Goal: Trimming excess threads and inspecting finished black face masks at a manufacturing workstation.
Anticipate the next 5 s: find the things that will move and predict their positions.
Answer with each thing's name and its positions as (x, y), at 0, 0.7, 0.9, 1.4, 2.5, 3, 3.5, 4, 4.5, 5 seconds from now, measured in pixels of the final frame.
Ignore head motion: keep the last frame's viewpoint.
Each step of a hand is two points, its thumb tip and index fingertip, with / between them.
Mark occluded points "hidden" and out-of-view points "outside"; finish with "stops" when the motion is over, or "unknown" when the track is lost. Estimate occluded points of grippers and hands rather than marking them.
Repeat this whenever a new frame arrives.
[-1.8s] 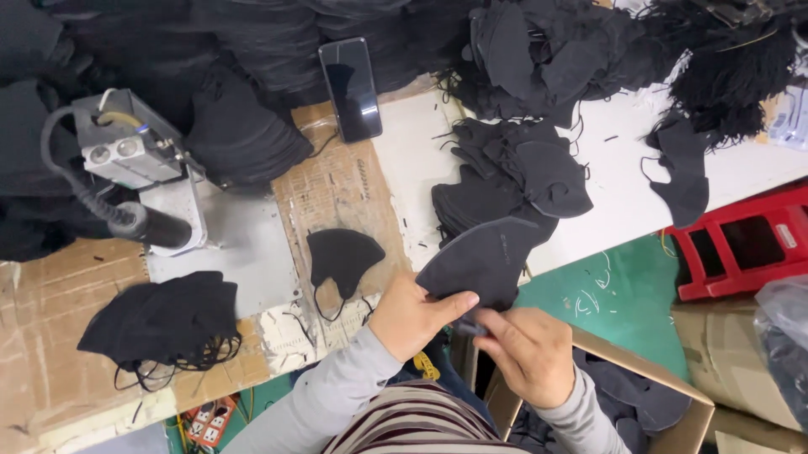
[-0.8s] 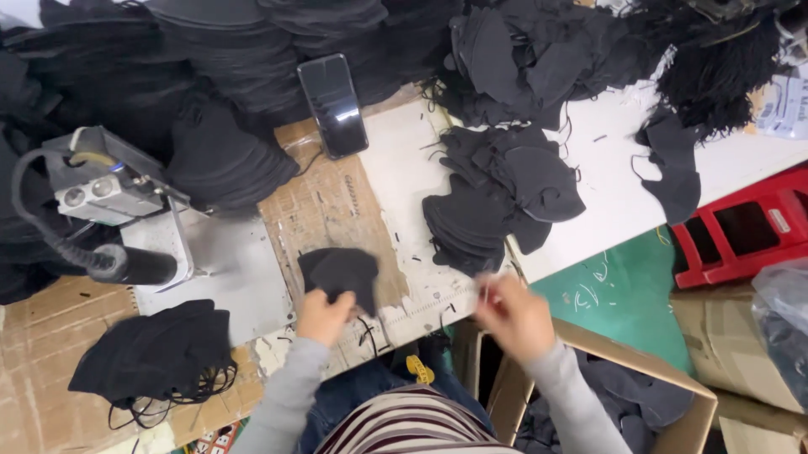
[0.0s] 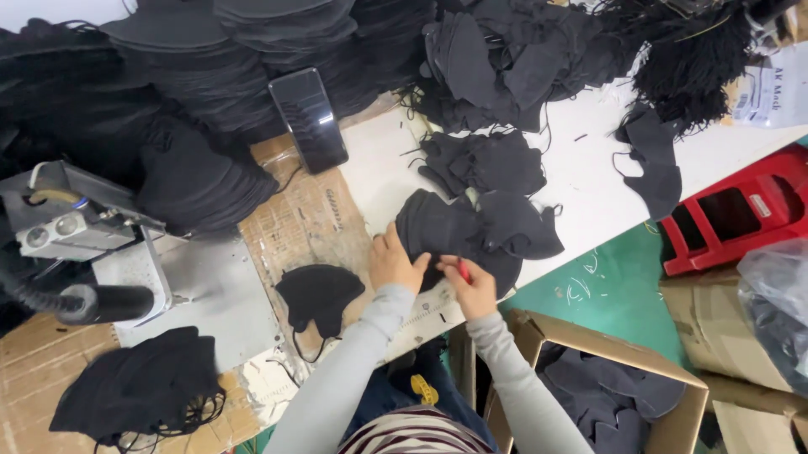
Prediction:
red thread snips: (463, 269) (519, 237) (519, 256) (518, 269) (460, 285) (480, 237) (411, 218) (441, 214) (445, 304) (449, 254)
black face mask: (442, 227) (423, 228) (421, 227) (376, 260) (393, 263) (300, 300) (302, 318) (302, 318) (302, 318) hidden
black face mask: hidden hidden hidden hidden hidden (404, 203) (406, 206) (407, 229) (371, 255) (325, 304)
black face mask: hidden hidden hidden hidden hidden hidden hidden hidden (418, 211) (411, 232)
left hand: (426, 252)/(389, 223) (391, 219)/(402, 195) (389, 220)/(393, 201) (378, 234)/(380, 234) (367, 241)/(365, 219) (292, 295)/(283, 277) (281, 313)/(265, 296) (324, 285)/(314, 269) (346, 260)/(335, 231) (305, 300)/(287, 277)
right hand: (452, 267)/(450, 257) (509, 236)/(515, 224) (503, 252)/(504, 243) (499, 268)/(495, 258) (457, 268)/(440, 281) (456, 242)/(456, 237) (393, 229)/(418, 209) (432, 211)/(436, 208) (430, 313)/(423, 311) (442, 249)/(442, 236)

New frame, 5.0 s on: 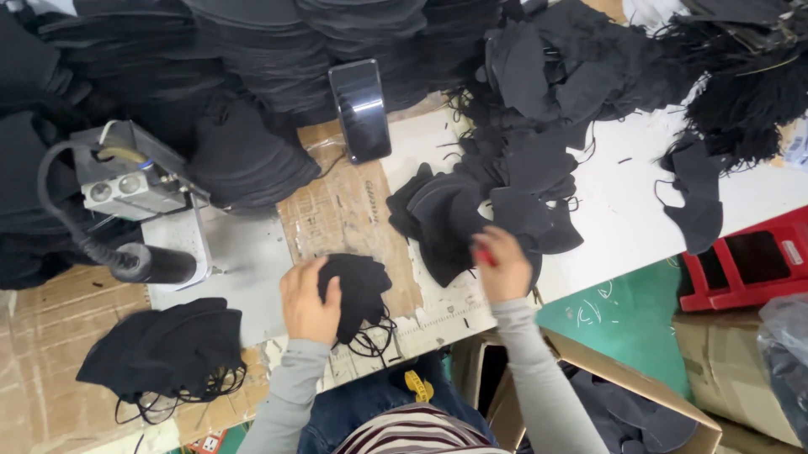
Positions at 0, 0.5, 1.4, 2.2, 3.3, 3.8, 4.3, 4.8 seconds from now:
red thread snips: (485, 255) (483, 301) (570, 201) (547, 218) (523, 273) (487, 286) (485, 344) (503, 305)
black face mask: (357, 288) (320, 279) hidden hidden hidden hidden hidden hidden
black face mask: (454, 227) (433, 248) (357, 279) stops
black face mask: hidden (449, 192) (496, 200) (476, 223) (471, 220) (495, 229) (493, 244) (462, 237)
left hand: (337, 280)/(322, 255) (397, 255)/(387, 221) (375, 236)/(370, 218) (439, 216)/(424, 198) (445, 224)/(442, 222) (463, 238)/(453, 246) (456, 244)/(457, 233) (431, 238)/(433, 224)
right hand: (478, 249)/(480, 235) (468, 305)/(468, 309) (544, 195)/(547, 197) (519, 219)/(519, 220) (520, 284)/(513, 262) (480, 295)/(486, 270) (491, 348)/(487, 322) (502, 316)/(508, 285)

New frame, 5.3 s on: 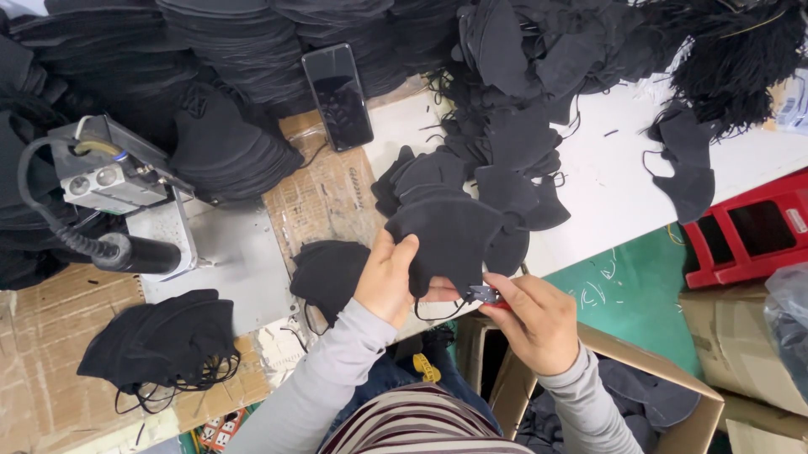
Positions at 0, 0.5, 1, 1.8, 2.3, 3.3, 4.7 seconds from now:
red thread snips: (487, 296) (513, 226) (496, 205) (480, 212) (444, 301) (437, 213) (441, 212)
black face mask: (446, 236) (346, 277) (359, 282) hidden hidden hidden hidden
black face mask: hidden (439, 196) (452, 205) (356, 283) (314, 276) hidden hidden
black face mask: hidden hidden hidden (445, 218) (392, 278) (371, 282) hidden
black face mask: hidden hidden hidden hidden (443, 195) (438, 191) (341, 284)
left hand: (414, 236)/(420, 221) (332, 277)/(317, 269) (339, 263)/(328, 250) (336, 283)/(317, 254) (375, 274)/(356, 240) (368, 265)/(362, 250) (330, 296)/(288, 277)
right hand: (485, 308)/(490, 275) (493, 235)/(503, 216) (480, 211)/(490, 207) (471, 221)/(480, 207) (438, 310)/(438, 312) (430, 213)/(444, 201) (432, 216)/(444, 205)

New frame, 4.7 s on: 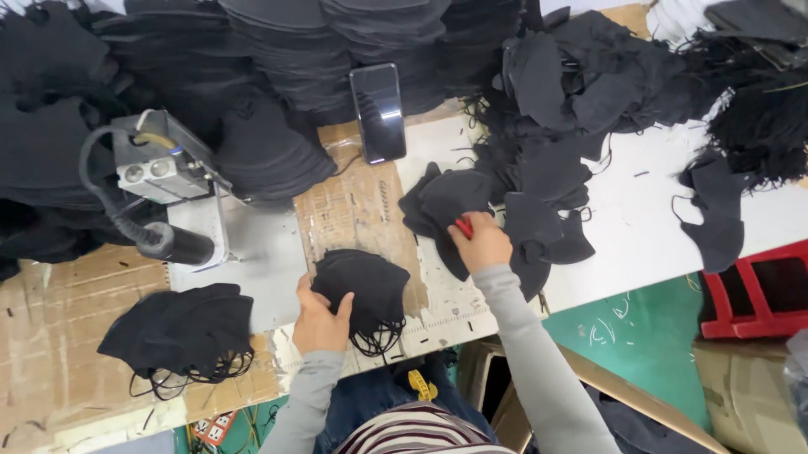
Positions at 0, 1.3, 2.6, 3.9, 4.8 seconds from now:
red thread snips: (463, 226) (568, 260) (502, 315) (509, 330) (491, 202)
black face mask: (456, 199) (502, 218) (532, 283) (526, 273) (344, 284)
left hand: (348, 298)/(309, 276) (451, 212)/(451, 204) (491, 271)/(480, 271) (455, 271)/(461, 245) (338, 295)/(319, 274)
right hand: (454, 229)/(467, 219) (544, 257)/(544, 245) (494, 327)/(503, 297) (506, 342)/(514, 311) (482, 210)/(493, 196)

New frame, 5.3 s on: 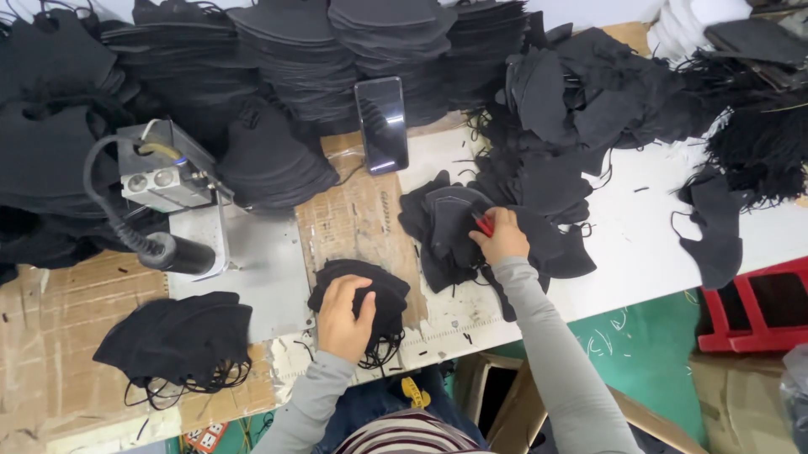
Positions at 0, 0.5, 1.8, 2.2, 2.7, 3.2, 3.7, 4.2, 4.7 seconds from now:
red thread snips: (484, 224) (484, 227) (485, 324) (483, 329) (513, 356) (506, 344) (504, 261) (475, 247) (511, 325)
black face mask: (457, 221) (443, 234) (482, 267) (480, 271) (471, 280) (468, 285) (366, 302) (346, 293) (346, 293)
black face mask: hidden hidden (451, 220) (451, 220) (451, 220) (451, 220) (451, 220) (432, 239) (466, 253)
left hand: (371, 295)/(365, 283) (376, 282)/(368, 267) (463, 287)/(463, 279) (462, 295)/(464, 283) (450, 292)/(455, 265) (440, 291)/(444, 265) (347, 311)/(335, 310) (398, 309)/(386, 276) (441, 282)/(438, 291)
right hand: (472, 233)/(488, 216) (471, 234)/(480, 224) (481, 335)/(486, 308) (479, 341)/(486, 313) (507, 373)/(506, 340) (500, 358)/(506, 322) (487, 267)/(500, 253) (460, 253)/(472, 254) (505, 329)/(499, 303)

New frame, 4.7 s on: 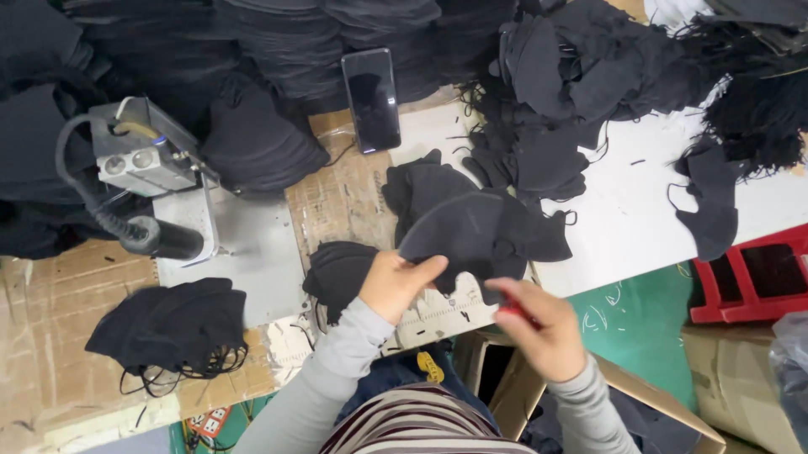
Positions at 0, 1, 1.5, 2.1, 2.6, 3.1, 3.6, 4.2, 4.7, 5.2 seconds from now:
red thread snips: (509, 306) (513, 319) (501, 326) (482, 334) (474, 189) (496, 199) (505, 206) (523, 239) (476, 286) (537, 316)
black face mask: (454, 235) (469, 281) (467, 288) (457, 304) (352, 290) (344, 282) stops
black face mask: hidden (439, 198) (439, 198) (439, 198) (439, 198) (439, 209) (454, 221) (459, 213) (478, 230) (464, 261)
left hand: (438, 263)/(435, 273) (434, 271)/(448, 251) (429, 274)/(442, 253) (419, 291)/(433, 270) (330, 299)/(301, 281) (353, 263)/(353, 254) (424, 214)/(418, 198) (430, 227)/(425, 228) (448, 252)/(442, 256) (442, 266)/(447, 241)
right hand: (503, 311)/(496, 284) (507, 331)/(510, 300) (495, 337)/(498, 303) (481, 347)/(482, 320) (463, 202)/(484, 179) (480, 204)/(486, 199) (488, 212)/(494, 208) (515, 234)/(510, 222) (471, 295)/(476, 270) (516, 327)/(514, 296)

